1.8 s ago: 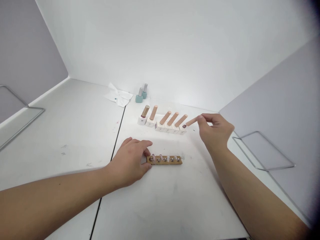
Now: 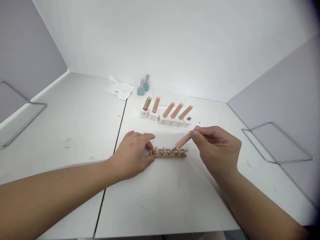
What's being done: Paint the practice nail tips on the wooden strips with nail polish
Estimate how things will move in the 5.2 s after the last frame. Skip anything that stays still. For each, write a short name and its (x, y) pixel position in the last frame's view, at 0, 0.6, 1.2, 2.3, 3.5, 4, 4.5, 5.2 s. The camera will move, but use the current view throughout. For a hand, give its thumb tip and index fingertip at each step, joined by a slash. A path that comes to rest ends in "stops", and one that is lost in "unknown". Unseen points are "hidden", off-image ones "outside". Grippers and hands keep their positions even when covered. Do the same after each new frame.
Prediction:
nail polish brush with peach cap: (183, 140) (183, 137) (184, 138) (188, 139) (186, 140) (185, 149) (185, 140) (185, 148)
right hand: (194, 131)/(195, 134) (194, 128)/(193, 131) (193, 133)/(193, 134) (198, 136)/(202, 131) (196, 137)/(198, 134) (195, 143)/(198, 139) (193, 138)/(195, 135) (194, 144)/(199, 139)

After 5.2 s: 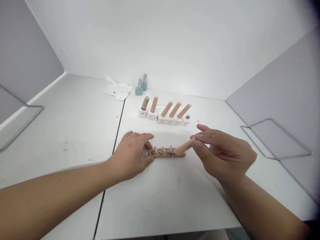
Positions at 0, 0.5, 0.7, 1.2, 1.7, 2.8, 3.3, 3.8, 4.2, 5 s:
nail polish brush with peach cap: (183, 147) (188, 139) (186, 139) (186, 144) (186, 137) (185, 138) (188, 145) (184, 143) (187, 147) (190, 141)
left hand: (150, 156)/(153, 138) (150, 156)/(153, 138) (149, 156)/(152, 138) (150, 155)/(153, 138) (150, 156)/(153, 138) (149, 155)/(153, 138) (149, 156)/(153, 138) (150, 156)/(153, 138) (149, 156)/(153, 138) (160, 155)/(152, 120)
right hand: (193, 143)/(197, 138) (198, 136)/(202, 132) (197, 136)/(199, 132) (197, 138)/(198, 137) (195, 137)/(196, 133) (195, 138)/(197, 132) (198, 140)/(202, 137) (193, 141)/(196, 137) (196, 142)/(200, 137) (198, 139)/(203, 132)

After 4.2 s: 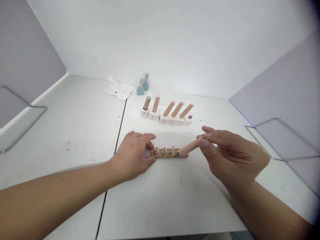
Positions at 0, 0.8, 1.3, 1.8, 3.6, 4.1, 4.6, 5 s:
nail polish brush with peach cap: (190, 147) (193, 142) (193, 143) (192, 142) (194, 136) (199, 136) (199, 137) (193, 138)
left hand: (151, 156)/(155, 138) (162, 155)/(154, 120) (157, 156)/(149, 134) (152, 157)/(155, 141) unknown
right hand: (199, 143)/(203, 137) (202, 140)/(206, 133) (202, 138)/(207, 133) (202, 137)/(207, 134) (209, 132)/(211, 126) (211, 131)/(216, 125) (210, 133)/(211, 136) (205, 133)/(204, 138)

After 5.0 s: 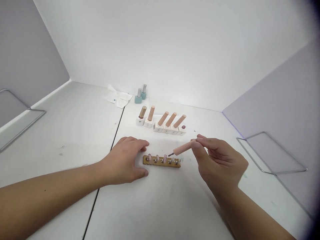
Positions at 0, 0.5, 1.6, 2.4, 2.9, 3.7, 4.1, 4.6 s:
nail polish brush with peach cap: (182, 148) (179, 148) (177, 155) (178, 153) (179, 153) (180, 143) (178, 150) (179, 154)
left hand: (145, 171)/(146, 149) (145, 164)/(151, 153) (143, 163)/(150, 155) (144, 162)/(150, 155) stops
right hand: (193, 144)/(192, 149) (189, 144)/(188, 147) (186, 151)/(186, 154) (189, 149)/(188, 154) (190, 145)/(191, 151) (189, 139)/(184, 147) (187, 145)/(187, 153) (189, 147)/(189, 157)

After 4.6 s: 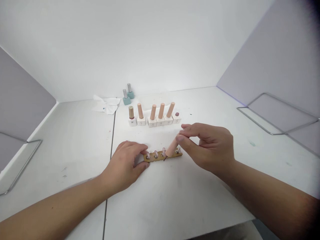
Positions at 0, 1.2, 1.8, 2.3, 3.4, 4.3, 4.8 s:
nail polish brush with peach cap: (173, 146) (172, 135) (173, 135) (173, 135) (173, 137) (172, 137) (171, 144)
right hand: (181, 136)/(182, 146) (181, 125)/(179, 134) (182, 126)/(179, 135) (182, 129)/(178, 135) (184, 134)/(182, 136) (182, 134)/(180, 137) (182, 139)/(180, 138)

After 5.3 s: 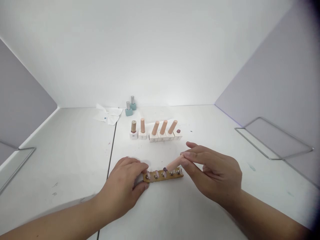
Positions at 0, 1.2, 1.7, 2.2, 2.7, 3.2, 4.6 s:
right hand: (184, 160)/(184, 162) (187, 162)/(187, 165) (187, 160)/(188, 167) (188, 158)/(189, 164) (188, 162)/(188, 168) (186, 156)/(185, 164) (186, 163)/(187, 168)

